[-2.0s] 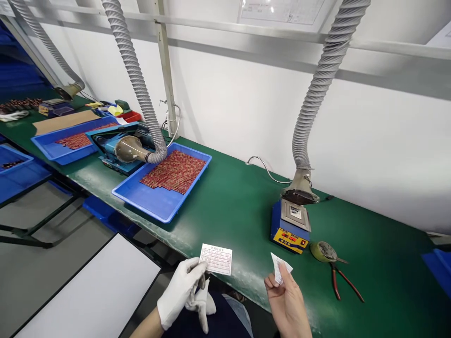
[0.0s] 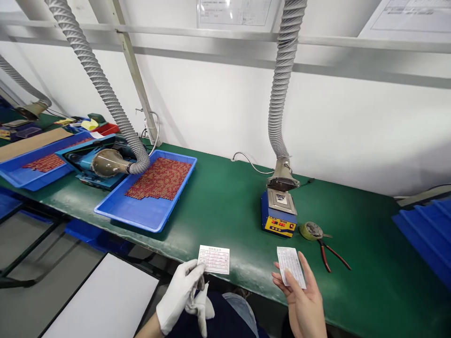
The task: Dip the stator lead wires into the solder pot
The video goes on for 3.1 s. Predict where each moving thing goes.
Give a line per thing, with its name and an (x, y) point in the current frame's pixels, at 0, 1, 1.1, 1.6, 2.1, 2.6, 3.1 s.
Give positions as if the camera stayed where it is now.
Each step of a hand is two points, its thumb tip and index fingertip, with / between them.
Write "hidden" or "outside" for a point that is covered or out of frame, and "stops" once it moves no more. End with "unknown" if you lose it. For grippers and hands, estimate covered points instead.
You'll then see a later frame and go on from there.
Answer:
curled white paper slip: (290, 267) (283, 256) (282, 257) (278, 263) (275, 268) (272, 259) (278, 269)
right hand: (284, 265)/(295, 253) (281, 257)/(295, 249) (280, 257)/(283, 248) (283, 262)/(277, 258) (279, 268)/(281, 255) (265, 262)/(270, 247) (274, 263)/(277, 265)

